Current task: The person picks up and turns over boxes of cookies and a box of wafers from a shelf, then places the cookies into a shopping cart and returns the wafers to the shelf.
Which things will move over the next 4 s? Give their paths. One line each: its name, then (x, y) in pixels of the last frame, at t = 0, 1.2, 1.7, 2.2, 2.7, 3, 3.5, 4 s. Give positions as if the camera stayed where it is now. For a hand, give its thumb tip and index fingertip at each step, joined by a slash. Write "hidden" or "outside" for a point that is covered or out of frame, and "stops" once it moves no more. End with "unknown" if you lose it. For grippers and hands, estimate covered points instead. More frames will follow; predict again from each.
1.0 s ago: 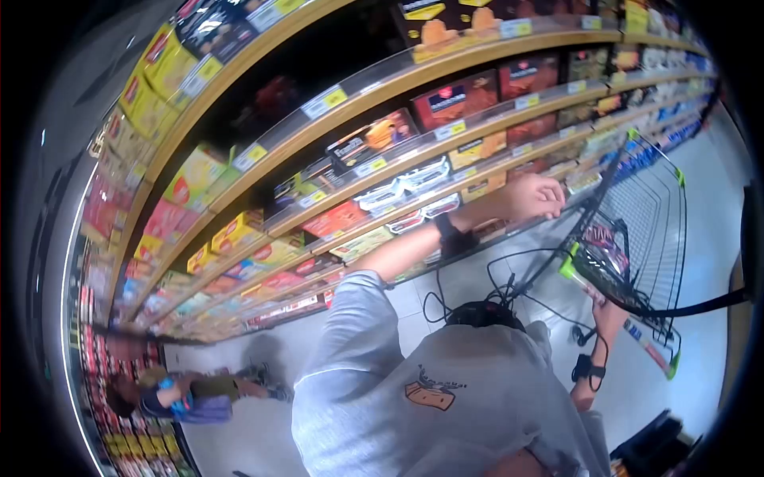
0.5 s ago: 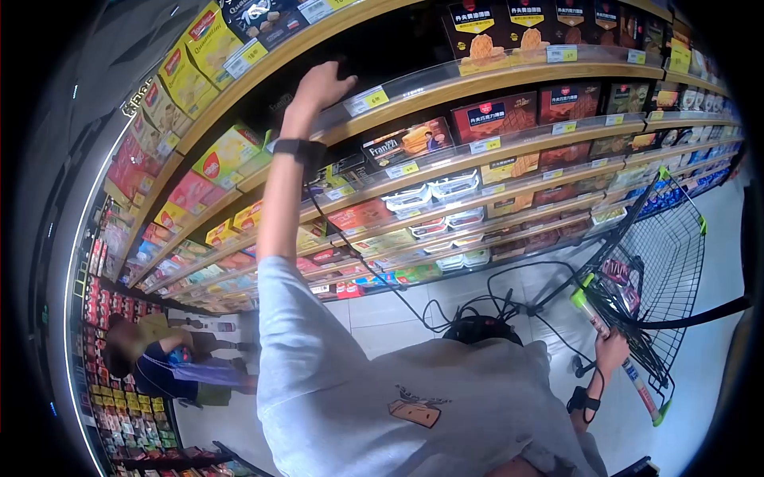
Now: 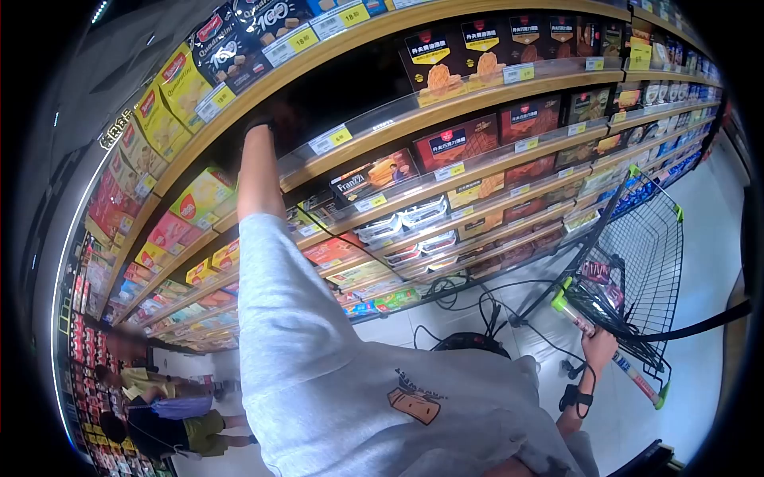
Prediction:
wire shopping cart with green corners: (628, 272) (615, 267) (612, 275) (613, 274) (618, 274) (624, 277) (639, 287) (644, 284)
pair of dark Franzzi cookie boxes: hidden (354, 179) (436, 237) (432, 264) (410, 263) (445, 231) (606, 271) (555, 310)
left hand: (301, 110)/(292, 86) (263, 203)/(268, 164) (388, 229)/(397, 212) (397, 249)/(415, 237) (412, 245)/(424, 235) (434, 213)/(455, 209) (594, 270)/(594, 257) (587, 296)/(575, 295)
right hand: (591, 330)/(598, 328) (587, 317)/(594, 318) stops

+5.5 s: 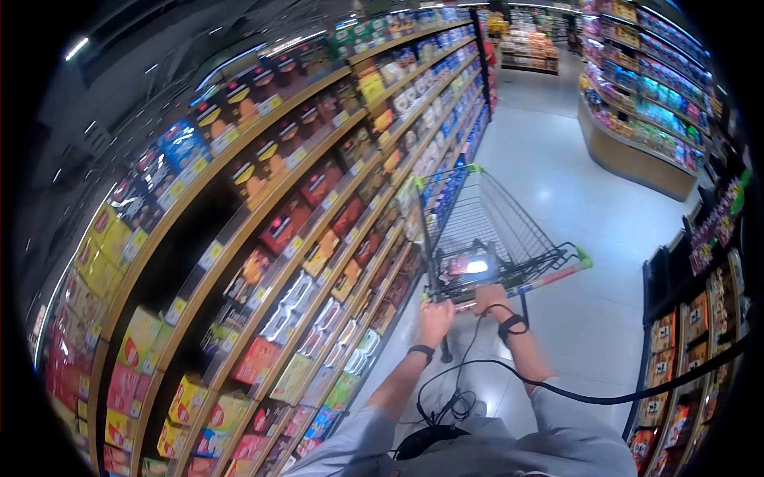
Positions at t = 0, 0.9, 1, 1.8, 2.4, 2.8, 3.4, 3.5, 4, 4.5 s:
wire shopping cart with green corners: (483, 241) (423, 285) (421, 286) (411, 252) (407, 235) (421, 235) (424, 226) stops
left hand: (450, 298)/(445, 308) (407, 345)/(398, 351) (398, 340)/(391, 346) (345, 282)/(342, 278) (348, 250)/(345, 247) (226, 211)/(226, 209) (229, 243)/(226, 224) (234, 236)/(229, 216) (250, 266)/(221, 238) (287, 211)/(286, 198)
right hand: (479, 309)/(482, 306) (425, 364)/(439, 361) (418, 362)/(432, 360) (358, 304)/(363, 302) (383, 286)/(393, 287) (398, 283)/(405, 279) (397, 279)/(404, 276) (397, 280)/(404, 277) stops

